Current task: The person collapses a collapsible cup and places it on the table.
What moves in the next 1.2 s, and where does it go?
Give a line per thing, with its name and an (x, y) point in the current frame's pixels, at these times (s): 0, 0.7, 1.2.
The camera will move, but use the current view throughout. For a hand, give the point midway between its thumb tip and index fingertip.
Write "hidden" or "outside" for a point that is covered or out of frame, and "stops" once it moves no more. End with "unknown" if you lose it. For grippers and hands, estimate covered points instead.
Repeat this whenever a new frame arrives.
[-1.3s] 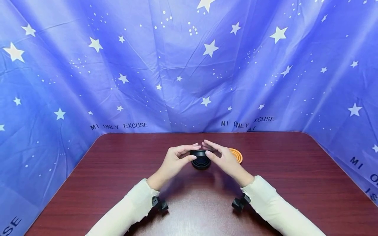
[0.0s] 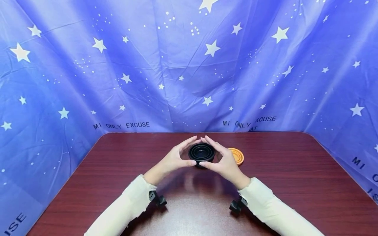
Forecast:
black collapsible cup: (201, 153) (193, 154) (176, 149)
left hand: (200, 150) (194, 153) (177, 148)
right hand: (206, 151) (208, 149) (236, 145)

